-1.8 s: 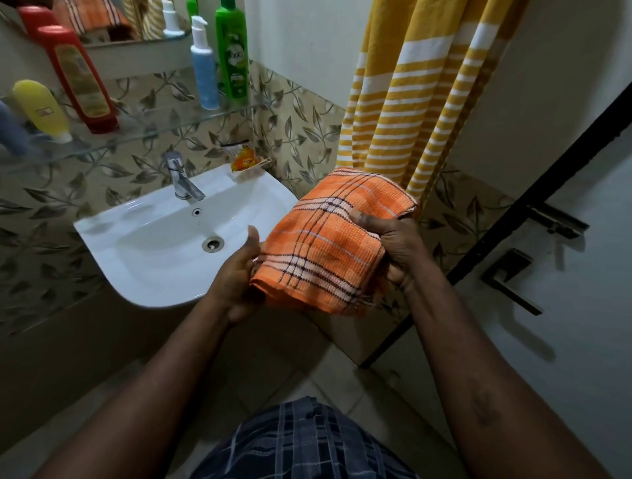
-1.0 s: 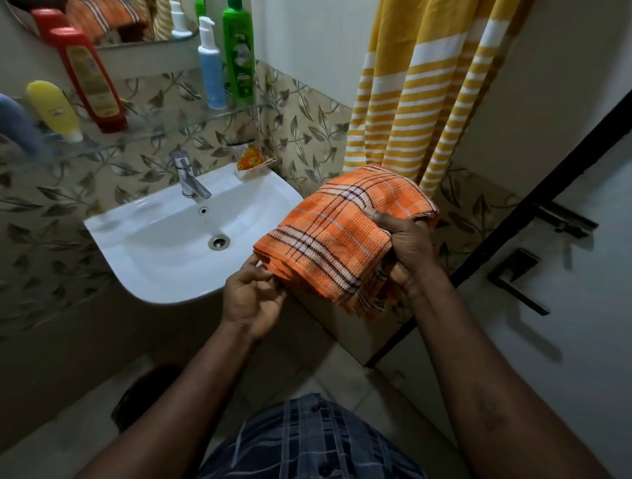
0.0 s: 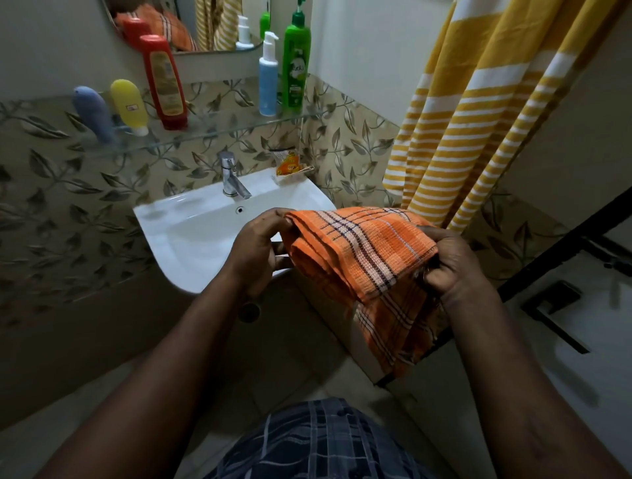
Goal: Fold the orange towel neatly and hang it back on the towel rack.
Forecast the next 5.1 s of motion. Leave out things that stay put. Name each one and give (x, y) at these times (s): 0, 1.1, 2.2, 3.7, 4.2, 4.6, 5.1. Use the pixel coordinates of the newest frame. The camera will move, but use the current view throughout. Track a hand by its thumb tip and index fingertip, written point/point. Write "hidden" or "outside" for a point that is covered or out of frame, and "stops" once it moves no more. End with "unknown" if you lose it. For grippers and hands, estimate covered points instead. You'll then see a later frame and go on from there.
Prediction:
orange plaid towel: (367, 265) (378, 260) (372, 260) (388, 252) (388, 246) (377, 247) (376, 271)
left hand: (290, 225)/(305, 222) (313, 199)/(328, 197) (387, 170)/(391, 170) (406, 148)/(403, 148) (402, 163)/(402, 161) (381, 162)/(380, 161) (349, 195)/(349, 197)
right hand: (403, 233)/(393, 230) (407, 236)/(393, 228) (418, 255)/(401, 267) (437, 199)/(444, 198) (413, 206)/(435, 192) (426, 223)/(424, 208) (429, 234)/(416, 221)

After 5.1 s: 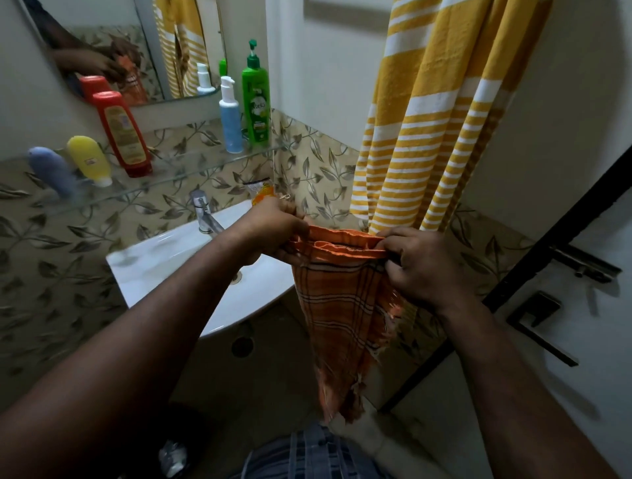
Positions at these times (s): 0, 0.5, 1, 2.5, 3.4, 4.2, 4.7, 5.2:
orange plaid towel: (341, 306) (348, 315) (339, 310) (328, 274) (337, 281) (344, 297) (370, 301) (352, 294)
left hand: (306, 231)/(307, 232) (329, 252)/(335, 247) (315, 265)/(313, 248) (291, 207)/(299, 205) (298, 214)/(312, 208) (298, 226)/(321, 189) (323, 246)/(333, 217) (329, 245)/(336, 225)
right hand: (390, 262)/(376, 251) (386, 267)/(373, 255) (380, 275)/(371, 264) (386, 241)/(374, 229) (378, 230)/(366, 223) (397, 236)/(377, 219) (404, 234)/(387, 220) (412, 251)/(393, 236)

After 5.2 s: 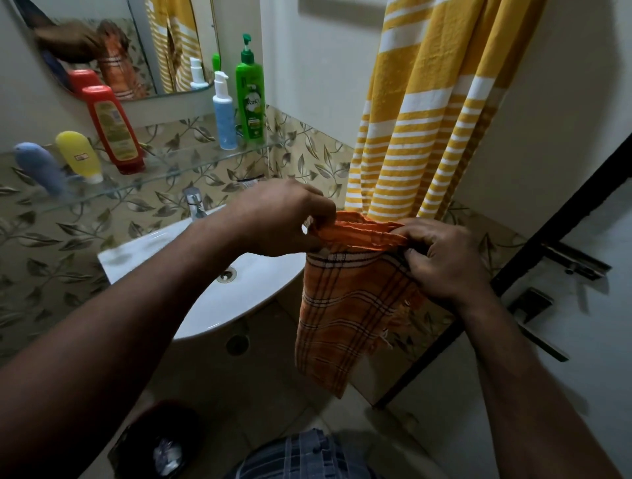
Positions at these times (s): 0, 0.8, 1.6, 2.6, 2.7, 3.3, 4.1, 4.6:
orange plaid towel: (348, 291) (355, 304) (352, 263) (334, 198) (346, 255) (346, 275) (336, 117) (317, 30)
left hand: (324, 242)/(331, 222) (332, 232)/(319, 218) (332, 220)/(337, 203) (432, 183)/(391, 165) (358, 167)/(333, 152) (318, 207)/(324, 189) outside outside
right hand: (407, 249)/(389, 233) (415, 231)/(409, 210) (393, 167)/(408, 153) (393, 213)/(400, 199) (354, 220)/(360, 210) (386, 200)/(384, 188) outside outside

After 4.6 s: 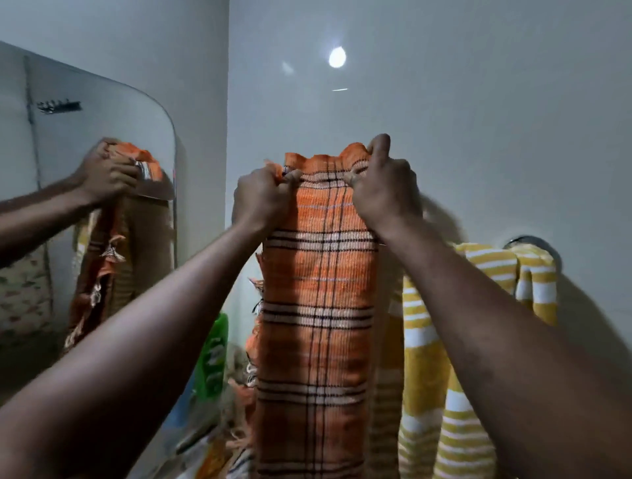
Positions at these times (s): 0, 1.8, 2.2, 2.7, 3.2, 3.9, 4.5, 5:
orange plaid towel: (318, 311) (286, 335) (279, 343) (268, 327) (277, 336) (296, 337) (292, 299) (292, 309)
left hand: (296, 167)/(283, 191) (274, 250)/(283, 249) (273, 244)/(281, 247) (277, 257)/(281, 257) (275, 239)/(281, 238) (259, 274)/(266, 263) (274, 214)/(275, 216) (276, 243)/(276, 213)
right hand: (351, 173)/(372, 150) (278, 254)/(322, 228) (264, 231)/(314, 233) (275, 248)/(303, 225) (285, 234)/(311, 201) (304, 269)/(317, 258) (315, 208)/(346, 197) (309, 225)/(322, 211)

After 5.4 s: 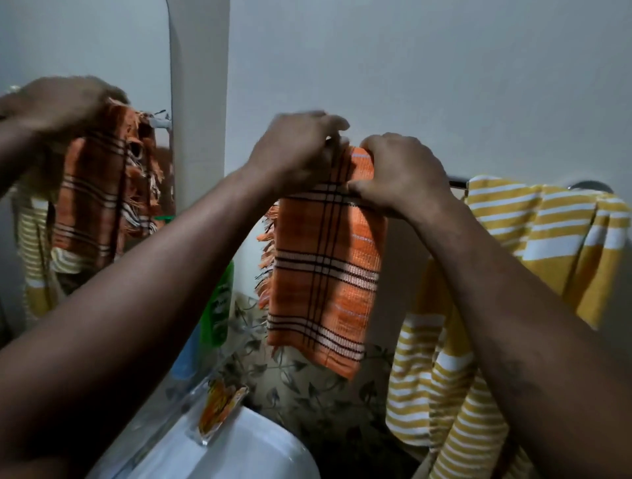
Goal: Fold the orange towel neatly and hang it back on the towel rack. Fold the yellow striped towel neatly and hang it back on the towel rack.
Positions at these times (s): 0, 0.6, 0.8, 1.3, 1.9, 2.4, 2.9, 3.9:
orange plaid towel: (324, 259) (317, 257) (317, 251) (322, 252) (317, 262) (327, 240) (330, 226) (317, 237)
left hand: (340, 140)/(341, 133) (344, 135)/(325, 161) (346, 135)/(325, 162) (373, 159)/(367, 154) (374, 156)/(364, 161) (374, 156)/(368, 153) (282, 220)/(307, 248) (310, 295)/(314, 314)
right hand: (342, 183)/(363, 156) (336, 194)/(365, 154) (337, 197)/(366, 148) (330, 236)/(323, 218) (303, 223)/(290, 204) (291, 321)/(275, 303) (325, 291)/(311, 268) (345, 351)/(339, 343)

